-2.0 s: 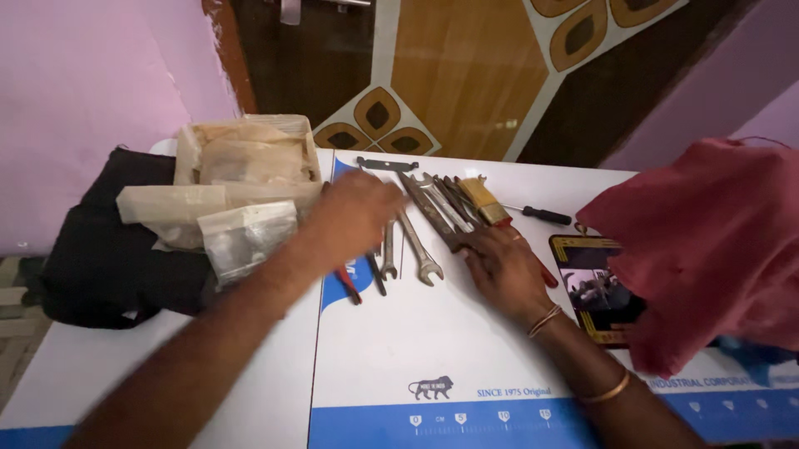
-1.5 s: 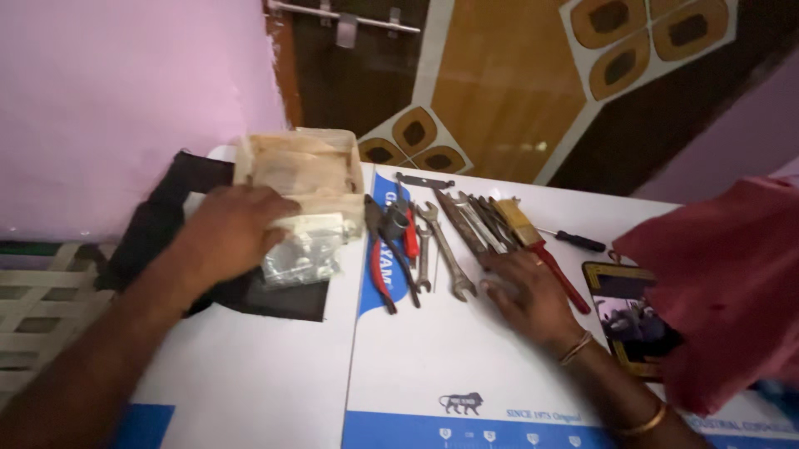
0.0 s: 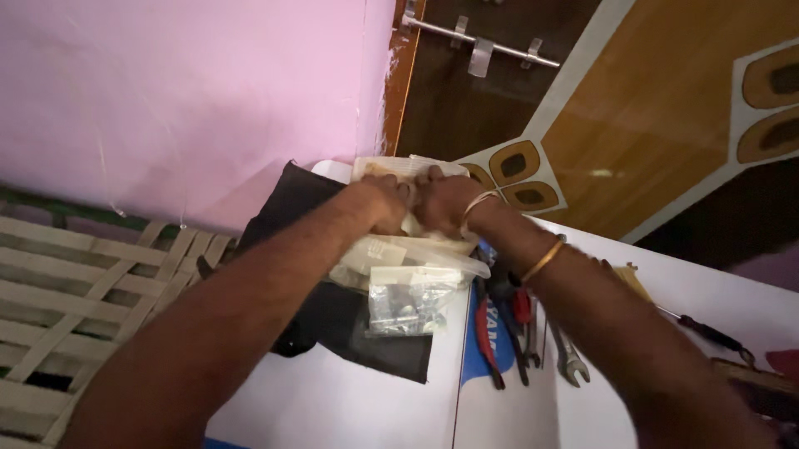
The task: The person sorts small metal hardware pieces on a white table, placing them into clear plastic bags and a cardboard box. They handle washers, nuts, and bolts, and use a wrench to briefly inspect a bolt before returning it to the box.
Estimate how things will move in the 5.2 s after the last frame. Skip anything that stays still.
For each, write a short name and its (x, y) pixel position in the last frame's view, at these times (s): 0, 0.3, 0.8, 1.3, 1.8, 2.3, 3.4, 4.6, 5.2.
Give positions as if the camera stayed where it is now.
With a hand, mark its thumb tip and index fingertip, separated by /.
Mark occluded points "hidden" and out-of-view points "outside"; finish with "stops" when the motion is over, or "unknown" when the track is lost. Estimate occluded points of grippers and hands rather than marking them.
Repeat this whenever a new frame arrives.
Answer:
clear plastic bag of washers and nuts: (443, 263) (443, 263) (428, 258) (434, 246) (486, 214) (453, 136) (439, 131) (486, 139) (468, 185)
yellowish plastic bag of hardware: (365, 261) (365, 261) (348, 282) (346, 274) stops
left hand: (403, 243)/(400, 199) (395, 214)/(393, 193) (324, 259)/(333, 233) (352, 267)/(356, 215) (457, 264)/(434, 174) (434, 162)/(427, 147) (376, 168)/(376, 156) (430, 180)/(430, 152) (443, 166)/(444, 138)
right hand: (418, 221)/(419, 198) (434, 231)/(432, 219) (462, 261)/(461, 243) (466, 243)/(465, 232) (531, 184)/(509, 185) (493, 104)/(482, 109) (482, 94)/(470, 95) (524, 121)/(517, 121) (497, 174)/(512, 142)

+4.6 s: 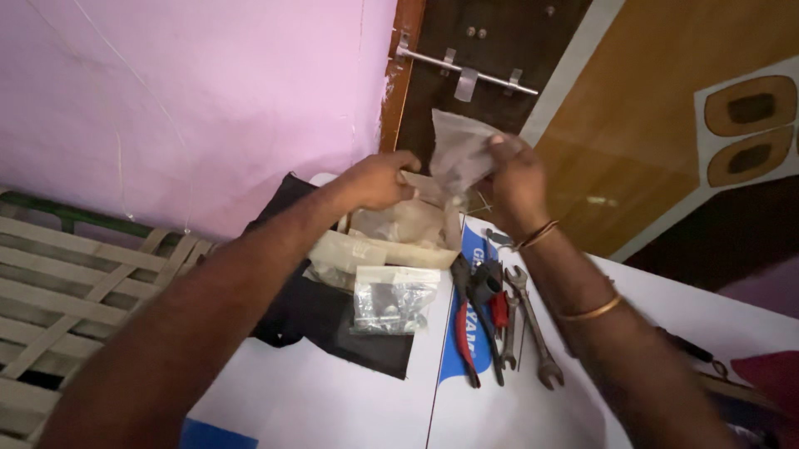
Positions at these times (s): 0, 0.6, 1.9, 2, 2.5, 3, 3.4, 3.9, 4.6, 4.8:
clear plastic bag of washers and nuts: (462, 156) (448, 199) (431, 204) (430, 207) (438, 216) (440, 215) (427, 207) (438, 215) stops
left hand: (413, 194)/(414, 169) (426, 181)/(427, 157) (441, 162)/(439, 166) (434, 163)/(435, 166) (464, 173)/(456, 151) (431, 201)/(454, 189) (403, 182)/(428, 160) (435, 215)/(431, 190) (437, 242)/(428, 210) (428, 244)/(418, 202)
right hand: (496, 140)/(490, 141) (472, 188)/(486, 160) (455, 217)/(452, 209) (453, 216)/(445, 217) (449, 221)/(452, 230) (457, 227)/(457, 195) (440, 237)/(434, 208) (450, 207)/(446, 183) (440, 220)/(437, 197) (445, 228)/(439, 205)

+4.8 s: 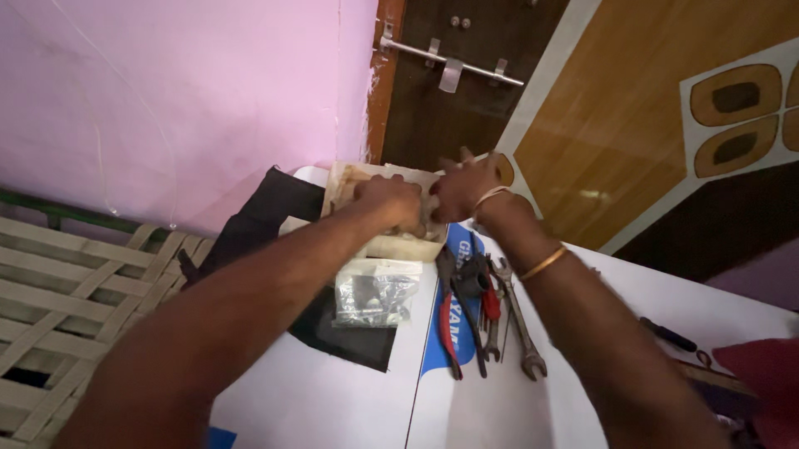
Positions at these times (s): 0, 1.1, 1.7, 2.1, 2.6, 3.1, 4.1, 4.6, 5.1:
yellowish plastic bag of hardware: (297, 229) (318, 251) (337, 230) (343, 214) (376, 172) (375, 188) (375, 191) (369, 190) (351, 189)
left hand: (422, 239)/(412, 197) (299, 259)/(311, 231) (301, 239)/(306, 212) (308, 211)/(305, 189) (342, 151)/(358, 154) (357, 168)/(354, 158) (345, 172)/(355, 172) (343, 171)/(352, 157) (328, 163)/(332, 168)
right hand: (439, 223)/(433, 199) (345, 252)/(350, 237) (365, 205)/(362, 203) (378, 179)/(370, 186) (414, 141)/(404, 142) (393, 174)/(392, 151) (405, 177)/(402, 178) (396, 188)/(394, 175) (354, 207)/(359, 190)

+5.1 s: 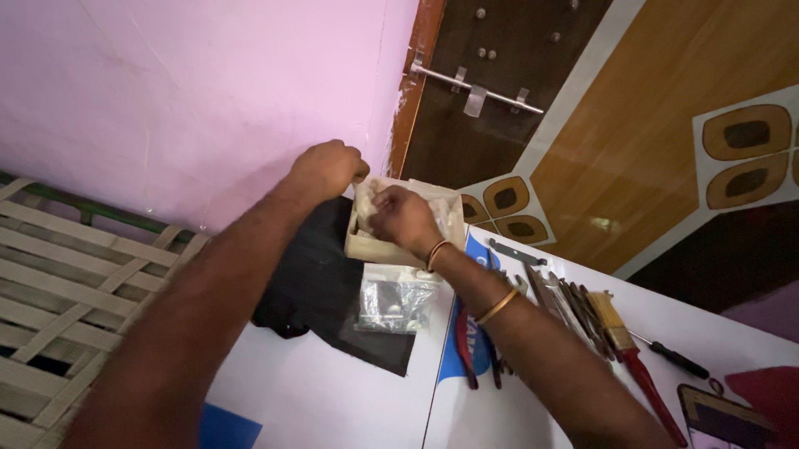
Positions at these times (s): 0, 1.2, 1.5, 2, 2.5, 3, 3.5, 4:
yellowish plastic bag of hardware: (370, 203) (365, 214) (378, 209) (365, 219) (355, 218) (359, 215) (360, 227) (353, 227)
left hand: (351, 177)/(354, 182) (362, 194)/(364, 194) (361, 199)/(360, 200) (351, 219)/(358, 208) (340, 225)/(361, 205) (342, 234)/(363, 199) (387, 207)/(403, 183) (366, 209)/(376, 205)
right hand: (374, 221)/(379, 204) (355, 233)/(355, 231) (356, 236)/(358, 232) (502, 309)/(496, 295) (529, 363)/(532, 342) (546, 379)/(548, 363) (566, 363)/(566, 341) (567, 363)/(569, 340)

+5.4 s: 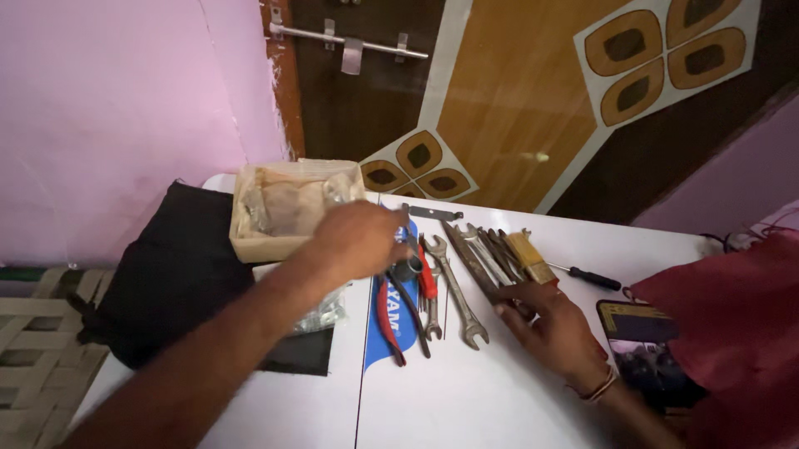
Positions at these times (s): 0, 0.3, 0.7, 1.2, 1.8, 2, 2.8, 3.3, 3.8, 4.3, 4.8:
grey metal clamp with bolt: (407, 262) (414, 254) (422, 245) (490, 296) (496, 301) (497, 305) (490, 297) stops
left hand: (404, 253)/(395, 231) (428, 286)/(407, 251) (435, 265)/(422, 223) (497, 324)/(498, 276) (502, 335)/(497, 274) (503, 337)/(498, 276) (496, 323)/(493, 275) (485, 314)/(490, 271) (481, 314)/(486, 272) (486, 318)/(489, 270) (488, 319)/(489, 271)
right hand: (501, 309)/(496, 291) (496, 316)/(494, 295) (499, 315)/(496, 298) (506, 305)/(516, 293) (511, 311)/(521, 301) (512, 308)/(522, 300) (515, 313)/(514, 297) (504, 310)/(515, 291) (502, 320)/(518, 304) (501, 321)/(518, 300) (513, 318)/(517, 307)

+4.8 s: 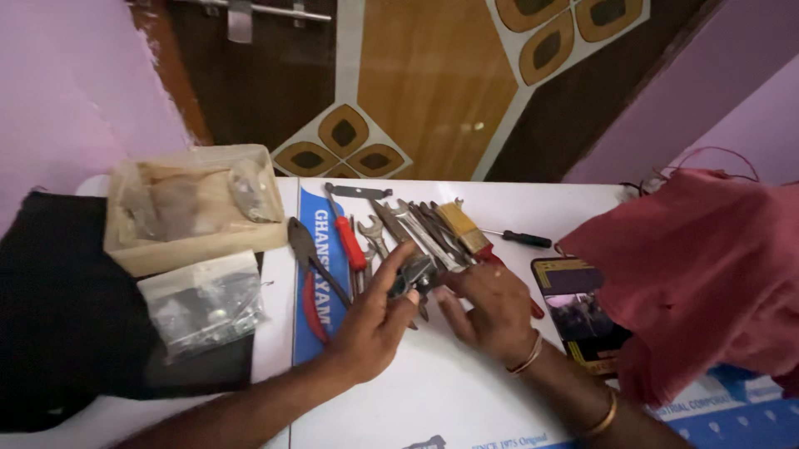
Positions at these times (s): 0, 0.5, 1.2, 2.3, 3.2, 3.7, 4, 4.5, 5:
grey metal clamp with bolt: (415, 276) (429, 280) (418, 291) (429, 307) (434, 314) (432, 314) (431, 308) (404, 300) (363, 237)
left hand: (413, 298)/(410, 248) (422, 313)/(421, 249) (430, 318)/(423, 258) (415, 290)/(428, 275) (420, 304)/(430, 280) (417, 302)/(428, 288) (415, 296)/(426, 276) (388, 271)/(411, 266) (367, 261)/(376, 222)
right hand: (438, 293)/(439, 282) (439, 299)/(447, 255) (435, 295)/(453, 263) (439, 308)/(441, 285) (449, 314)/(445, 296) (449, 307)/(434, 277) (452, 305)/(436, 280) (459, 278)/(430, 279) (452, 267)/(444, 257)

